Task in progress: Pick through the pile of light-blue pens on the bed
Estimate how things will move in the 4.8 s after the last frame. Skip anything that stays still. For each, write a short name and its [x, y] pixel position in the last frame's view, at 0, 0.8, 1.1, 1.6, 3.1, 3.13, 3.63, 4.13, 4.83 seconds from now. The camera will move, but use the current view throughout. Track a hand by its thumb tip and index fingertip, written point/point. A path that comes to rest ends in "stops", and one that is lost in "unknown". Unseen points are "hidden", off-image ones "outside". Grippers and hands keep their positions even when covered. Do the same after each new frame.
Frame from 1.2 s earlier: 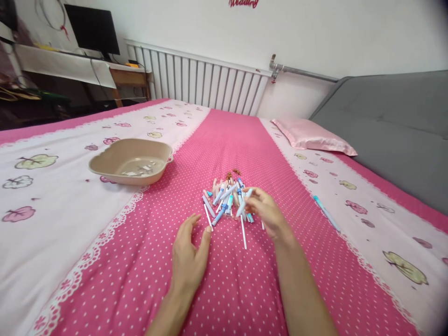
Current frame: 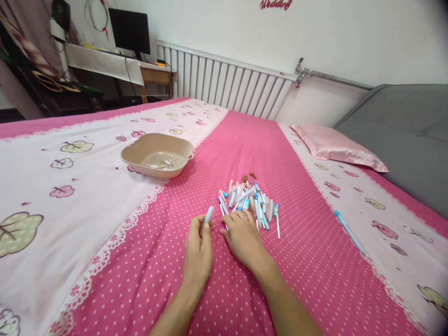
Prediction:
light-blue pen barrel: [208, 217] [209, 217] [217, 218] [220, 219] [227, 218] [227, 218] [227, 218] [227, 218] [230, 223]
thin white pen refill: [224, 216] [243, 198] [252, 204] [252, 205] [234, 201] [235, 201] [234, 201] [234, 200] [239, 209]
blue pen grip section: [276, 209] hidden hidden hidden hidden hidden hidden hidden [253, 196]
left hand: [209, 223]/[211, 220] [211, 222]/[213, 219] [214, 225]/[216, 219] [216, 226]/[219, 219] [228, 229]/[229, 224] [227, 229]/[229, 224] [226, 229]/[227, 225] [227, 230]/[227, 225] [230, 233]/[230, 224]
right hand: [222, 228]/[222, 224] [263, 196]/[256, 196] [274, 193]/[265, 195] [274, 193]/[265, 197] [265, 200]/[260, 195] [270, 201]/[265, 196] [277, 211]/[273, 204] unknown

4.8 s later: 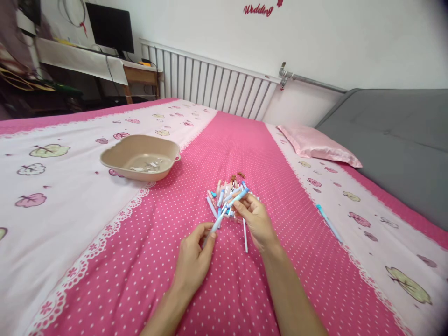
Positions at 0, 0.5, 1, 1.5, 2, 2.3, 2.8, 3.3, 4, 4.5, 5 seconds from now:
light-blue pen barrel: [216, 224] [217, 225] [217, 224] [217, 225] [218, 225] [219, 227] [219, 226] [219, 227] [219, 228] [221, 230] [220, 240]
blue pen grip section: [239, 196] [234, 199] [229, 204] [228, 205] [228, 205] [227, 206] stops
left hand: [216, 233]/[217, 225] [216, 233]/[218, 227] [215, 233]/[219, 225] [215, 234]/[218, 227] [215, 234]/[220, 229] [219, 236]/[221, 227] [218, 235]/[221, 228] [219, 236]/[221, 228] [218, 236]/[221, 228] [222, 239]/[223, 232] [221, 235]/[228, 230]
right hand: [234, 201]/[233, 196] [230, 206]/[228, 200] [224, 213]/[221, 205] [224, 215]/[220, 205] [224, 215]/[221, 206] [222, 218]/[221, 208] [226, 216]/[220, 198] [221, 220]/[220, 203] [223, 219]/[219, 202] [220, 220]/[219, 207] [225, 219]/[216, 202]

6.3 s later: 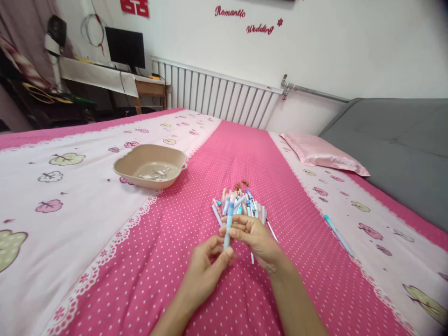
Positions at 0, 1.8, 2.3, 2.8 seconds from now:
blue pen grip section: [230, 214] [220, 211] [222, 211] [227, 212]
left hand: [233, 248]/[235, 247] [230, 242]/[230, 240] [231, 244]/[231, 240] [233, 248]/[232, 244]
right hand: [229, 231]/[222, 219] [268, 230]/[270, 222] [257, 209]/[256, 196] [254, 209]/[248, 200]

